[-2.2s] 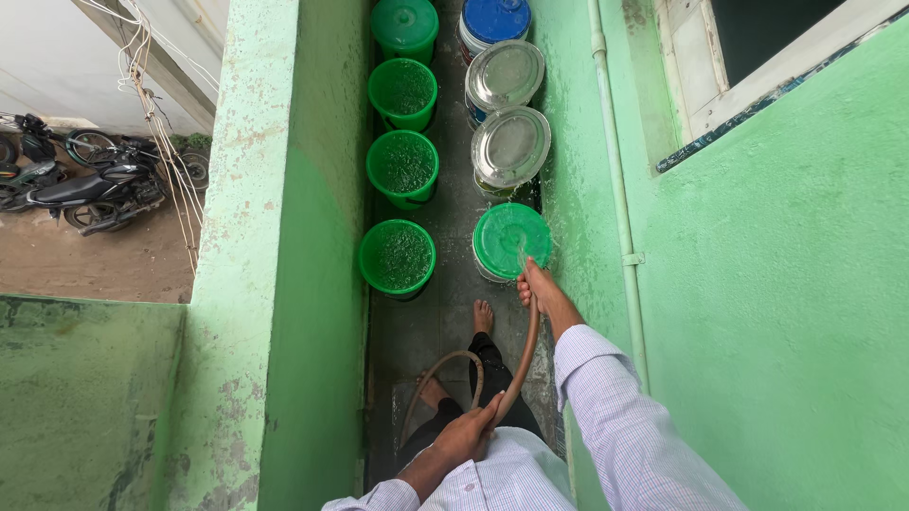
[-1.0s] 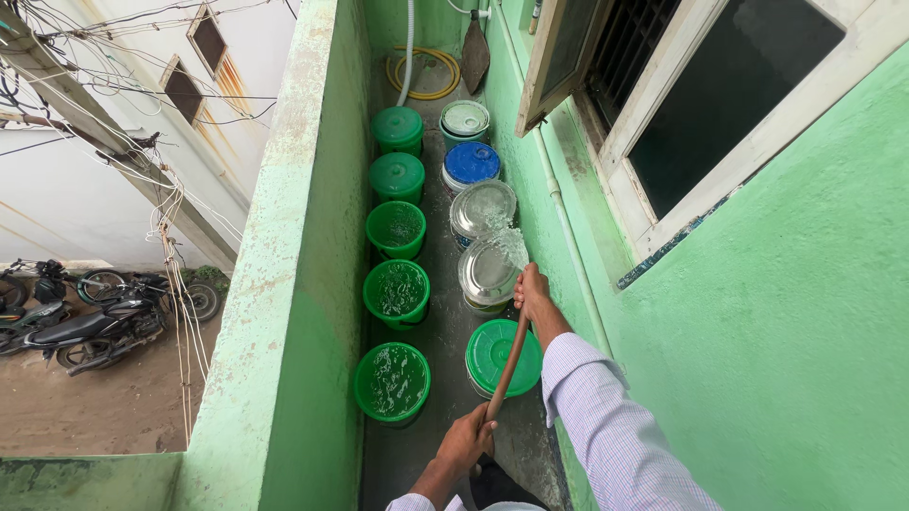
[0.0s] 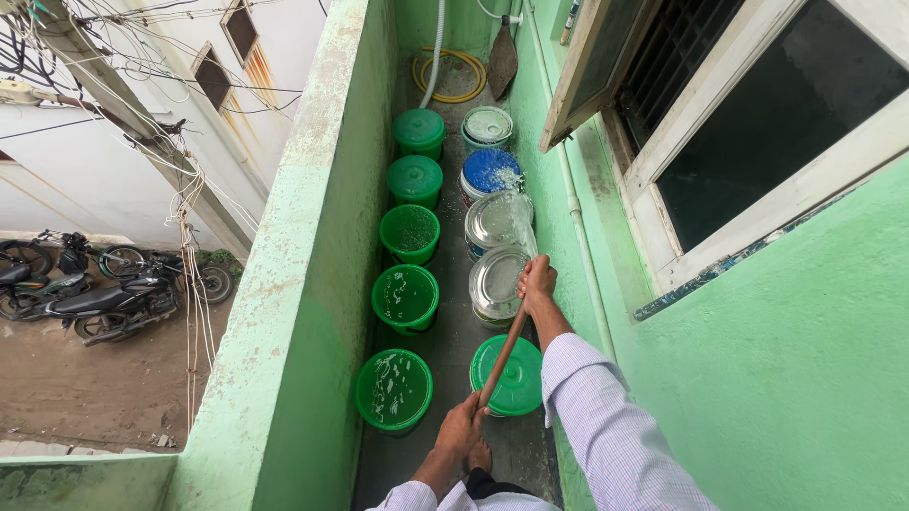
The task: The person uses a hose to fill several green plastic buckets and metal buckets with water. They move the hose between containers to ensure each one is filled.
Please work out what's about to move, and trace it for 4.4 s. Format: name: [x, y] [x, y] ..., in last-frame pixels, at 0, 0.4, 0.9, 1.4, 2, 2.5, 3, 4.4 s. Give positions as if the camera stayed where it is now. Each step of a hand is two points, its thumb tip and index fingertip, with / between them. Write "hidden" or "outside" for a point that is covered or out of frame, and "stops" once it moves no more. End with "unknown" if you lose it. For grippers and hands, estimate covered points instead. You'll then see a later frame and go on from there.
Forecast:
orange-brown rubber hose: [501, 362] [498, 338] [489, 338] [490, 348] [486, 361] [482, 359] [483, 362] [500, 377]
left hand: [485, 409]/[482, 393] [484, 387]/[477, 370] [476, 384]/[470, 368] [476, 394]/[472, 376] [469, 407]/[469, 389] [468, 407]/[467, 391] [469, 413]/[466, 396] [486, 436]/[485, 420]
right hand: [535, 259]/[530, 270] [538, 241]/[530, 253] [532, 242]/[524, 254] [520, 246]/[513, 258] [527, 262]/[519, 274] [521, 259]/[513, 271] [522, 265]/[515, 276] [515, 280]/[507, 293]

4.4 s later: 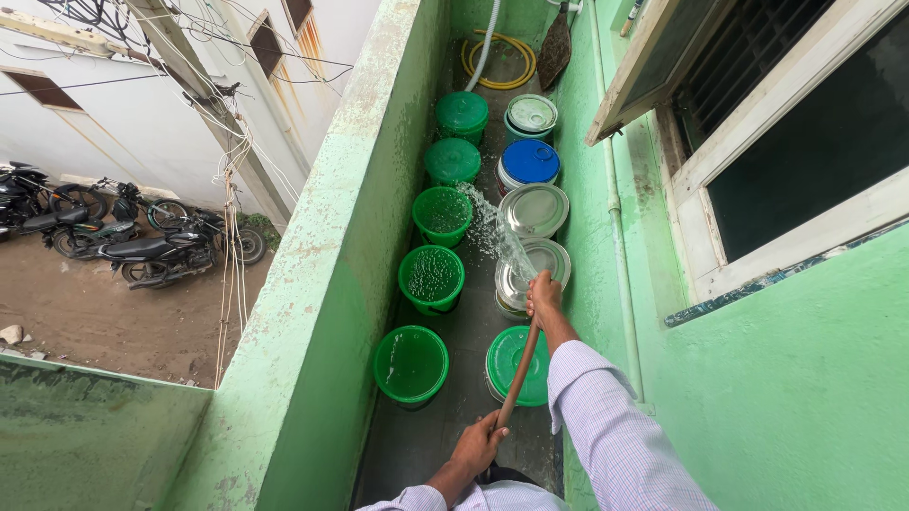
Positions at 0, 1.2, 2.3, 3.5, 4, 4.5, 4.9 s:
orange-brown rubber hose: [521, 372] [524, 360] outside outside outside outside outside
left hand: [505, 431]/[504, 414] [513, 416]/[509, 403] outside outside outside outside outside
right hand: [541, 274]/[532, 287] [545, 263]/[537, 275] [549, 411]/[541, 432] [514, 478]/[513, 507] [525, 438]/[515, 455] [589, 441]/[570, 460] [555, 448]/[538, 460]

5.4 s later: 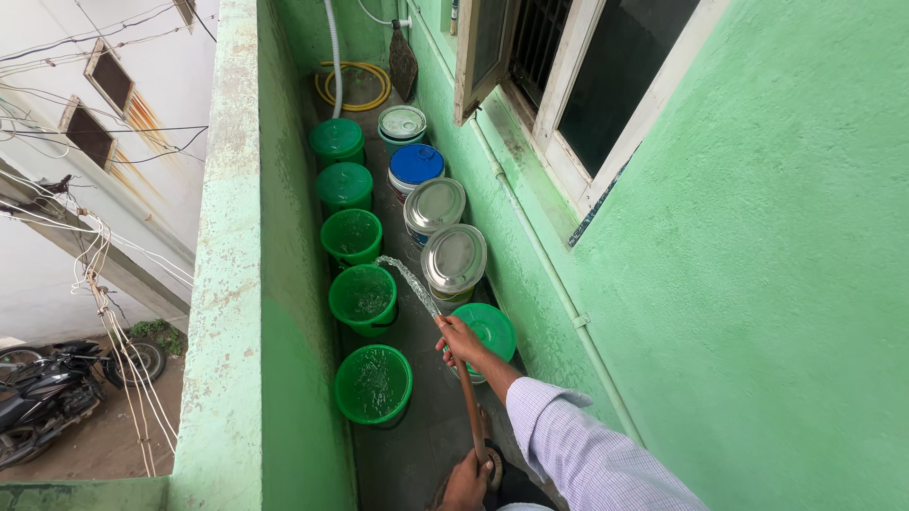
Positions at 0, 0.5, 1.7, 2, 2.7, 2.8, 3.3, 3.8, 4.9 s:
orange-brown rubber hose: [470, 406] [489, 412] [510, 409] [572, 459] outside outside outside outside hidden
left hand: [492, 457]/[486, 446] [502, 463]/[497, 455] [529, 429]/[530, 450] [581, 470]/[585, 496] outside outside outside unknown
right hand: [441, 319]/[440, 323] [462, 331]/[462, 320] [560, 487]/[558, 447] outside outside outside outside outside unknown

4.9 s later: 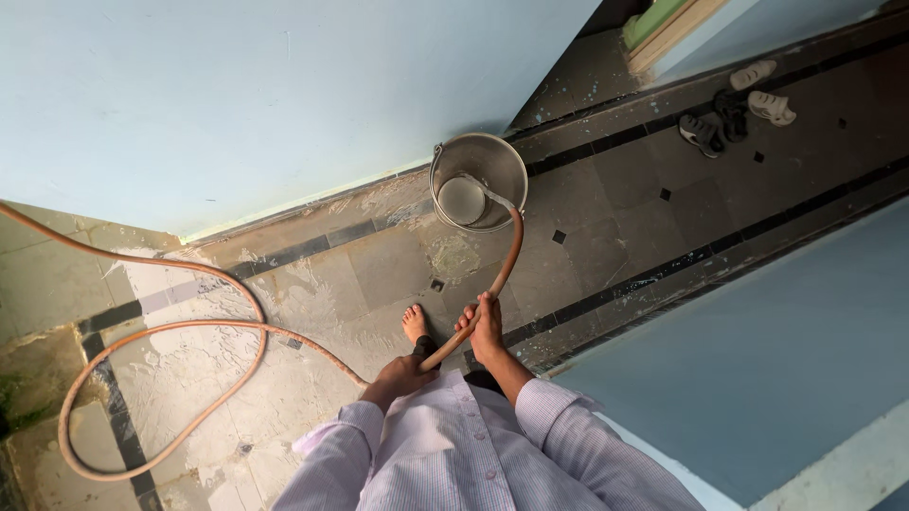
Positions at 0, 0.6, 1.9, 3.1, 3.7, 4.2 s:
orange-brown rubber hose: [457, 338] [492, 285] [470, 277] [470, 281] [500, 262] [487, 256]
stained metal bucket with brown interior: hidden hidden hidden outside [711, 46] [696, 91]
left hand: [436, 374]/[424, 366] [473, 327]/[461, 328] [449, 318]/[433, 324] [444, 324]/[440, 309] [475, 302]/[469, 292] [464, 296]/[460, 285]
right hand: [486, 293]/[479, 300] [482, 288]/[478, 293] [459, 278]/[461, 284] [574, 139]/[596, 136] [733, 135]/[759, 129] [796, 130]/[822, 129]

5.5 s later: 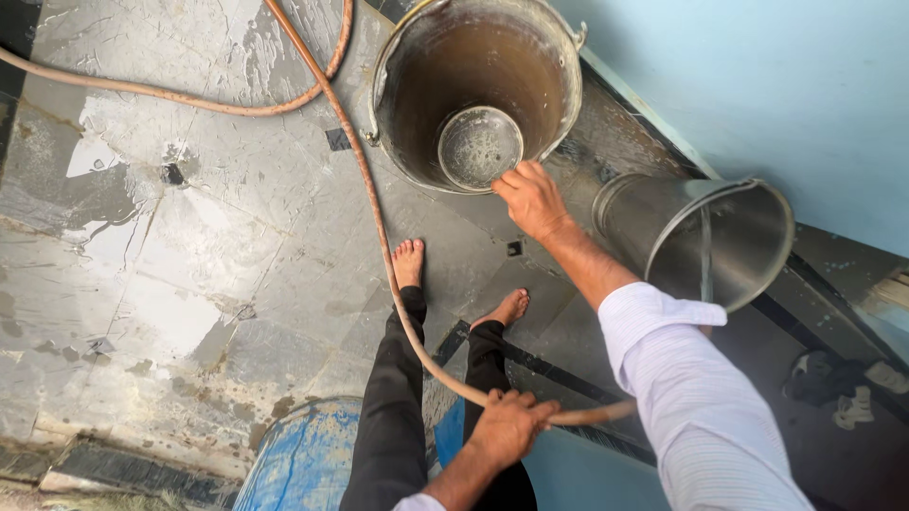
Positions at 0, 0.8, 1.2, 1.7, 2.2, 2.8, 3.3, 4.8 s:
orange-brown rubber hose: [462, 389] [466, 384] [599, 393] [572, 362] [573, 361] [570, 364] [564, 362] [559, 349]
stained metal bucket with brown interior: [477, 94] [511, 95] [472, 117] stops
left hand: [546, 424]/[558, 407] [541, 414]/[553, 397] [527, 409]/[528, 396] [493, 383]/[496, 370] [495, 388]/[501, 372] [498, 393]/[501, 377] [497, 390]/[498, 370] [483, 389]/[490, 366]
right hand: [508, 192]/[496, 187] [511, 189]/[505, 177] [560, 398]/[560, 388] [568, 478]/[561, 479] [607, 469]/[599, 466] [621, 457]/[614, 451] [615, 438]/[609, 429] outside

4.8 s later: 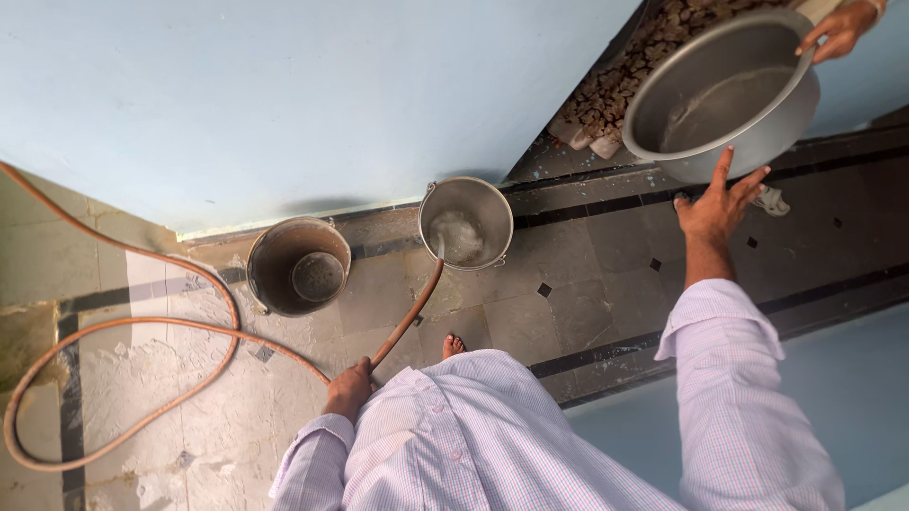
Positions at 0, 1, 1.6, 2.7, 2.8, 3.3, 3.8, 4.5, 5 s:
orange-brown rubber hose: [403, 325] [420, 331] [411, 330] [394, 307] [392, 308] [398, 314] [397, 316] [398, 328] [400, 324]
wide aluminium pot: [721, 95] [684, 185] [575, 322] [399, 297] [393, 289] [383, 281] [380, 281] [381, 289] [381, 289]
left hand: [370, 382]/[367, 365] [392, 381]/[387, 373] [379, 380]/[374, 372] [356, 343]/[353, 339] [354, 341]/[351, 339] [352, 355]/[350, 353] [353, 355]/[353, 351] [361, 371]/[357, 364] [369, 376]/[359, 373]
right hand: [675, 201]/[735, 147] [681, 250]/[704, 243] [572, 351]/[594, 356] [402, 339]/[405, 332] [396, 333]/[398, 325] [382, 318]/[384, 312] [371, 325]/[386, 305] [405, 331]/[378, 337] [382, 333]/[372, 341]

